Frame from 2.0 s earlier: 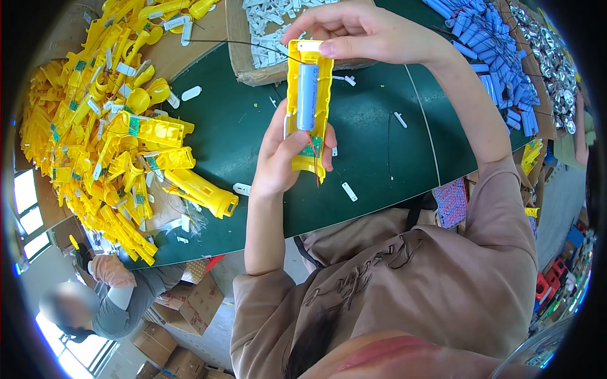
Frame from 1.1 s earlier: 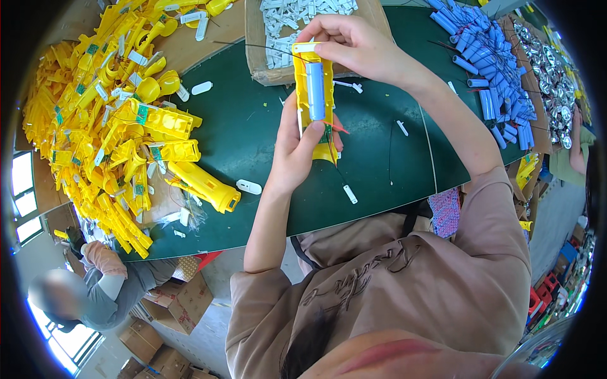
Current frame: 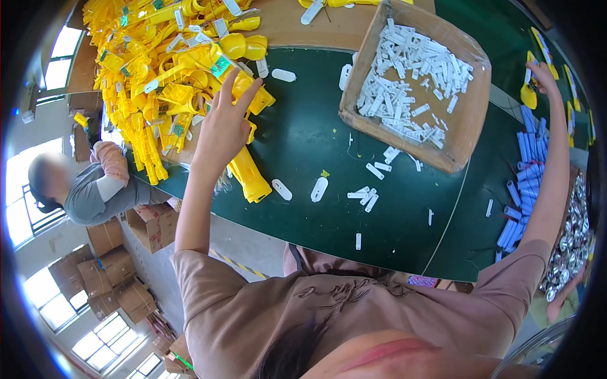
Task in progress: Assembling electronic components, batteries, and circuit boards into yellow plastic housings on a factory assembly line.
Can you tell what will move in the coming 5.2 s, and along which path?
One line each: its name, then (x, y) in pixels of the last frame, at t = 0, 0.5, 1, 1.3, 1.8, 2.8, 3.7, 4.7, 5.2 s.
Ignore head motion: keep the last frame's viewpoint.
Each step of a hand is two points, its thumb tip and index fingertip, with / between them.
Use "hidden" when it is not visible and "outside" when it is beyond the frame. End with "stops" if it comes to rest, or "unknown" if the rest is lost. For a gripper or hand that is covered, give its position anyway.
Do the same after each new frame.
yellow plastic housing with wired circuit board: (201, 63) (197, 32) (355, 135) (364, 133) (336, 97) (386, 143) (419, 197) (418, 189) (418, 184)
left hand: (244, 114)/(257, 84) (197, 48)/(164, 29) (241, 181)/(284, 64) (333, 179)/(361, 118) (342, 142)/(331, 100) (375, 169)/(377, 134) (397, 210)/(409, 196) (395, 209)/(411, 196) (396, 213)/(411, 169)
right hand: (526, 58)/(533, 66) (524, 56)/(531, 40) (387, 216)/(357, 181) (371, 237)/(349, 207) (370, 237)/(351, 222) (473, 219)/(466, 197) (480, 198)/(465, 179) (480, 166)/(456, 151) (435, 182)/(448, 157)

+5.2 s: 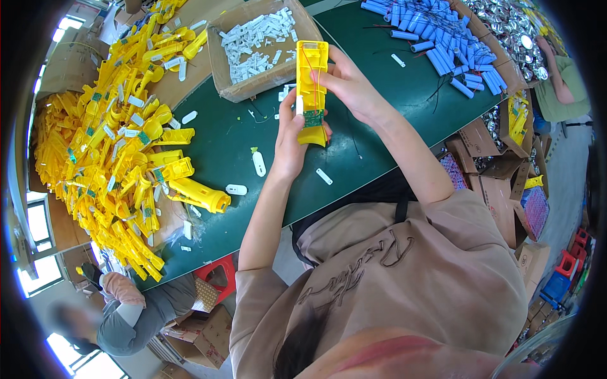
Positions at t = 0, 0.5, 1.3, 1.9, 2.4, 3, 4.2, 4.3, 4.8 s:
yellow plastic housing with wired circuit board: (312, 92) (294, 105) (285, 96) (269, 97) (279, 100) (290, 100) (290, 104) (292, 103) (273, 106)
blue cylindrical battery: hidden hidden hidden hidden (402, 31) (316, 78) (290, 92) (291, 92) (269, 96)
left hand: (300, 114)/(300, 90) (288, 106)/(298, 91) (284, 105)/(280, 87) (275, 106)/(271, 95) (284, 109)/(279, 92) (295, 110)/(290, 93) (300, 116)/(291, 93) (301, 116)/(292, 93) (279, 116)/(271, 99)
right hand: (308, 72)/(307, 56) (302, 90)/(296, 70) (294, 110)/(301, 109) (291, 127)/(288, 120) (404, 39)/(406, 34) (313, 66)/(306, 58) (286, 73)/(279, 58) (286, 74)/(279, 59) (275, 27)/(266, 21)

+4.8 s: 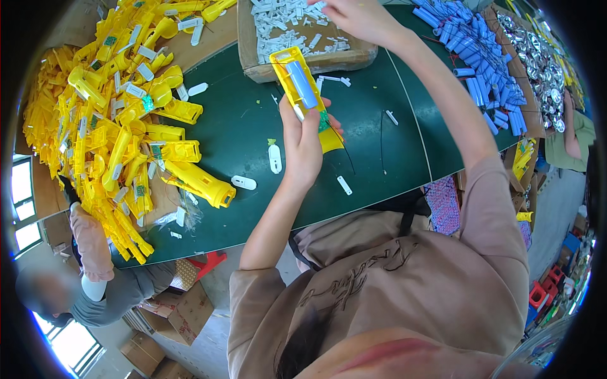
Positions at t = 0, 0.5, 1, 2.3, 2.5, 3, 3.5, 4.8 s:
yellow plastic housing with wired circuit board: (305, 98) (307, 96) (308, 94) (310, 92) (314, 95) (325, 100) (339, 108) outside
blue cylindrical battery: (303, 85) (298, 85) (303, 85) (318, 92) (326, 97) (333, 93) (348, 99) outside
small white plastic clip: hidden hidden (321, 23) (367, 54) (350, 61) (327, 62) (336, 63) hidden
left hand: (311, 111)/(303, 89) (313, 109)/(305, 88) (316, 108)/(306, 86) (324, 119)/(306, 87) (325, 123)/(310, 90) (333, 120)/(322, 90) (341, 130)/(336, 96) (191, 113)/(179, 79)
right hand: (323, 9)/(313, 0) (298, 14)/(299, 9) (325, 28)/(321, 23) (381, 61)/(365, 50) (364, 66)/(356, 55) (340, 64)/(336, 57) (339, 65)/(334, 58) outside

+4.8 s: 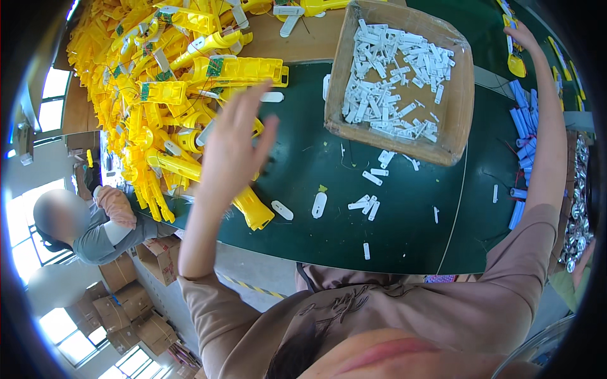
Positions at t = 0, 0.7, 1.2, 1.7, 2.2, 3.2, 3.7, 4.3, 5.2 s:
yellow plastic housing with wired circuit board: (513, 47) (554, 91) (554, 91) (554, 91) (554, 91) (554, 91) (554, 91) hidden hidden
blue cylindrical battery: (512, 44) (574, 141) hidden hidden hidden hidden hidden hidden hidden
yellow plastic housing with wired circuit board: (211, 45) (273, 50) (382, 186) (326, 127) (380, 183) (422, 200) (406, 232) (409, 217) (392, 256)
left hand: (268, 129)/(266, 88) (237, 56)/(202, 15) (358, 257)/(423, 183) (332, 181)/(348, 139) (371, 174)/(384, 161) (410, 212)/(407, 195) (391, 235)/(417, 224) (401, 212)/(423, 196) (402, 249)/(436, 219)
right hand: (496, 28)/(500, 22) (471, 137)/(480, 75) (431, 227)/(379, 211) (421, 246)/(414, 221) (467, 274)/(468, 248) (463, 179)/(445, 197) (444, 218)/(440, 202) (423, 224)/(443, 187) (424, 256)/(450, 225)

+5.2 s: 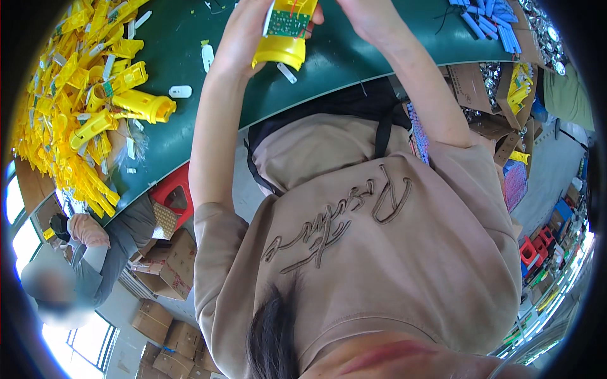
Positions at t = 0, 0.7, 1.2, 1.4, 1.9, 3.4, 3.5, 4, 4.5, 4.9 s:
yellow plastic housing with wired circuit board: (288, 21) (323, 39) (408, 38) (409, 33) (359, 33) (290, 6) (281, 2) outside outside outside
left hand: outside (248, 38)/(269, 17) (320, 91)/(318, 81) (323, 106)/(323, 99) (287, 15)/(297, 1) (273, 19)/outside (261, 14)/outside outside outside outside
right hand: outside outside (449, 7)/outside (446, 7)/outside (364, 19)/outside (300, 18)/(313, 23) (296, 18)/(310, 21) (286, 17)/(296, 13) (304, 12)/(315, 8) (306, 7)/(315, 2)

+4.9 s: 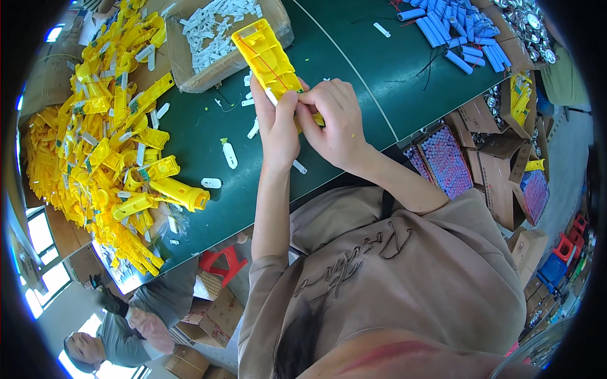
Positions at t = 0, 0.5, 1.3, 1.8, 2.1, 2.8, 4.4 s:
yellow plastic housing with wired circuit board: (275, 70) (284, 80) (284, 78) (290, 80) (292, 81) (295, 83) (275, 86)
blue cylindrical battery: hidden (408, 14) (292, 58) (295, 70) (294, 72) (296, 71) (274, 76)
left hand: (291, 91)/(269, 62) (293, 100)/(283, 71) (303, 92)/(282, 63) (306, 95)/(285, 65) (308, 99)/(289, 70) (311, 103)/(288, 72) (288, 101)/(274, 76)
right hand: (299, 107)/(305, 104) (412, 24)/(409, 14) (284, 50)/(289, 44) (288, 50)/(293, 47) (293, 45)/(291, 36) (298, 47)/(296, 47) (275, 59)/(261, 25)

